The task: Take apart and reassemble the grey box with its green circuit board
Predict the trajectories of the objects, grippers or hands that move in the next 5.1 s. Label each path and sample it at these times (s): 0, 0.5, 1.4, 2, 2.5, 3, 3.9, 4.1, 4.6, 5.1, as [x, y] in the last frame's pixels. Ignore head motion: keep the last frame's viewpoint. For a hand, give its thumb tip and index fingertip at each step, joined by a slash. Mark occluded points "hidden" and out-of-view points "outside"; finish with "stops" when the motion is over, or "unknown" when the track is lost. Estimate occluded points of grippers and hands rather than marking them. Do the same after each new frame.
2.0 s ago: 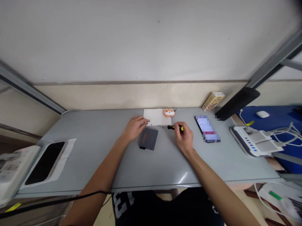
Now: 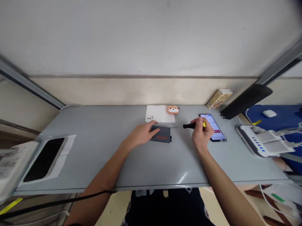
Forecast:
black and yellow screwdriver: [190, 126] [185, 132] [179, 128] [163, 126] [180, 122] [165, 123] [159, 114] [157, 115] [159, 118] [161, 115]
grey box cover with red lettering: [160, 134] [160, 134] [162, 133] [158, 134] [175, 131] [182, 130] stops
left hand: [159, 130]/[158, 125] [145, 122]/[147, 119] [160, 142]/[165, 131] [155, 144]/[158, 122] [154, 143]/[160, 124] [152, 129]/[152, 129] [151, 130]/[151, 130] stops
right hand: [199, 118]/[191, 124] [193, 122]/[186, 130] [175, 123]/[176, 132] [165, 118]/[162, 127] [185, 110]/[180, 120] [168, 117]/[165, 123] [164, 101]/[160, 105] [161, 104]/[161, 109] [167, 102]/[165, 107] [169, 101]/[163, 105]

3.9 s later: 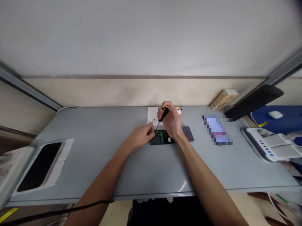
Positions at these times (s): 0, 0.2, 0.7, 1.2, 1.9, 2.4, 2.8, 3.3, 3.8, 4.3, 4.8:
right hand: [168, 103]/[163, 107] [165, 107]/[165, 112] [172, 104]/[169, 109] [174, 103]/[167, 108] [179, 103]/[170, 110] [171, 106]/[167, 108] [169, 108]/[169, 113] [171, 107]/[168, 111] [174, 106]/[167, 109] stops

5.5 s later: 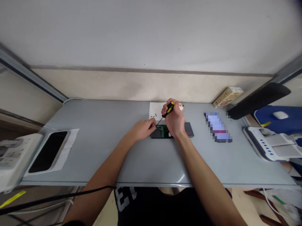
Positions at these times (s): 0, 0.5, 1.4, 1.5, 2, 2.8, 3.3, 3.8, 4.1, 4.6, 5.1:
black and yellow screwdriver: [166, 114] [165, 113] [164, 113] [165, 113] [166, 113] [170, 112] [193, 109] [184, 113] [183, 112] [191, 109] [194, 108]
left hand: [155, 127]/[155, 128] [155, 127]/[155, 128] [154, 127]/[154, 128] [154, 127]/[154, 128] [154, 127]/[154, 128] [157, 127]/[157, 127] [161, 119]/[160, 120] [168, 114]/[167, 114] [164, 121]/[165, 119] [169, 119]/[168, 121] [170, 117]/[173, 117]
right hand: [177, 100]/[170, 104] [176, 100]/[170, 104] [174, 99]/[167, 105] [178, 98]/[166, 106] [180, 99]/[167, 109] [184, 97]/[174, 107] [213, 93]/[201, 104] [196, 97]/[183, 110] [191, 97]/[182, 111] [208, 95]/[196, 105] [212, 97]/[198, 104]

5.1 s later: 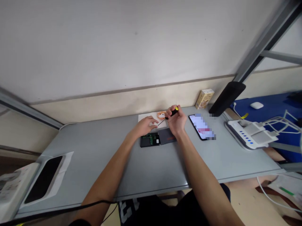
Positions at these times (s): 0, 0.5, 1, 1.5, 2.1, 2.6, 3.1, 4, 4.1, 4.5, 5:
black and yellow screwdriver: [171, 114] [175, 113] [174, 118] [174, 123] [172, 122] [171, 122] [169, 124] [167, 123] [166, 124] [166, 122] [165, 129]
green circuit board: [152, 139] [152, 139] [150, 138] [148, 135] [158, 153] stops
left hand: [157, 125]/[160, 125] [155, 126]/[156, 124] [151, 145]/[151, 130] [151, 140]/[149, 125] [160, 163]/[163, 147] [142, 137]/[143, 137] [144, 138]/[143, 135] [139, 134]/[140, 130] [139, 135]/[141, 131] [139, 135]/[140, 132] [132, 130]/[133, 132]
right hand: [183, 103]/[174, 111] [186, 101]/[177, 110] [167, 122]/[165, 117] [168, 129]/[166, 122] [167, 129]/[164, 122] [167, 128]/[164, 123] [165, 128]/[162, 123] [161, 128]/[161, 124] [161, 130]/[161, 123] [160, 124]/[160, 122] [160, 133]/[160, 130]

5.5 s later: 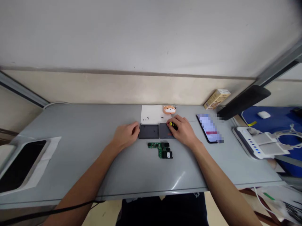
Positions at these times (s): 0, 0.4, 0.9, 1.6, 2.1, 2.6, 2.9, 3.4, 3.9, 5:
black and yellow screwdriver: [174, 126] [176, 124] [175, 125] [175, 126] [175, 125] [175, 126] [177, 125] [177, 125] [178, 125] [170, 139]
green circuit board: [162, 149] [162, 149] [162, 149] [162, 149] [162, 149] [162, 149] [162, 149] [162, 149] [162, 149] [155, 133]
left hand: [138, 128]/[137, 132] [141, 129]/[136, 136] [140, 129]/[135, 136] [140, 128]/[136, 135] [140, 126]/[134, 134] [140, 126]/[134, 134] [141, 129]/[133, 136] [141, 129]/[133, 136] [142, 130]/[134, 136] [139, 130]/[140, 127]
right hand: [170, 124]/[168, 125] [171, 123]/[168, 123] [170, 124]/[168, 124] [170, 124]/[168, 124] [170, 125]/[168, 125] [171, 125]/[168, 125] [173, 125]/[170, 125] [173, 124]/[170, 125] [174, 124]/[172, 125] [162, 144]/[161, 138]

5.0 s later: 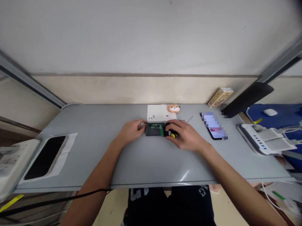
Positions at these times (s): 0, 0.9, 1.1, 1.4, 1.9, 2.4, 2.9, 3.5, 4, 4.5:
black and yellow screwdriver: [175, 134] [167, 132] [175, 129] [183, 110] [181, 114] [182, 113] [180, 114] [181, 116] stops
left hand: [145, 127]/[147, 124] [145, 127]/[147, 125] [148, 124]/[149, 122] [161, 135]/[162, 122] [160, 135]/[162, 122] [160, 135]/[162, 123] [160, 135]/[162, 123] [159, 128]/[159, 124] [156, 124]/[156, 127] [160, 131]/[160, 122]
right hand: [168, 138]/[166, 133] [163, 135]/[161, 130] [170, 126]/[164, 123] [194, 100]/[182, 104] [185, 104]/[181, 113] [188, 104]/[182, 112] [188, 105]/[180, 112] [189, 104]/[180, 114] [184, 106]/[177, 116] [184, 105]/[182, 115]

